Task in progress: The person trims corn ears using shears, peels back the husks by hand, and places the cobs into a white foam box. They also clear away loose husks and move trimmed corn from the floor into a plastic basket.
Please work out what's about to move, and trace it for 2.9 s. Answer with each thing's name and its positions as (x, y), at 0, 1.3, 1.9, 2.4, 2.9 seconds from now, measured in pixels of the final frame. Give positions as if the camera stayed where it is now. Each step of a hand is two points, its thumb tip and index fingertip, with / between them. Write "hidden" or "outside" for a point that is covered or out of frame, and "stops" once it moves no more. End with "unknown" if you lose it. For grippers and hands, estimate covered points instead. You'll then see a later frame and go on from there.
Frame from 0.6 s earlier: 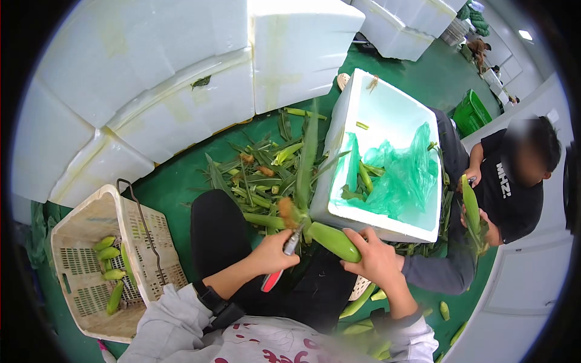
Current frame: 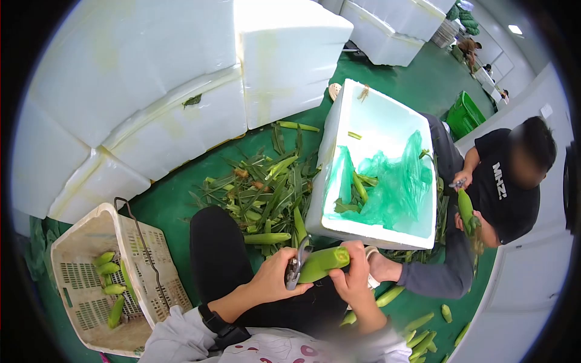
red-handled shears: (296, 266) (284, 280) (297, 251) (275, 252) (284, 235)
green corn ear: (322, 263) (296, 275) (386, 357) (377, 356) (377, 356)
slender green corn ear: (360, 307) (360, 307) (360, 307) (362, 305) (384, 293)
left hand: (310, 287)/(298, 252) (302, 300)/(297, 261) (308, 248)/(308, 229) (281, 254)/(280, 228) (284, 240)/(281, 224)
right hand: (326, 270)/(340, 246) (325, 262)/(344, 244) (390, 350)/(385, 357) (353, 311)/(363, 311) (377, 292)/(384, 296)

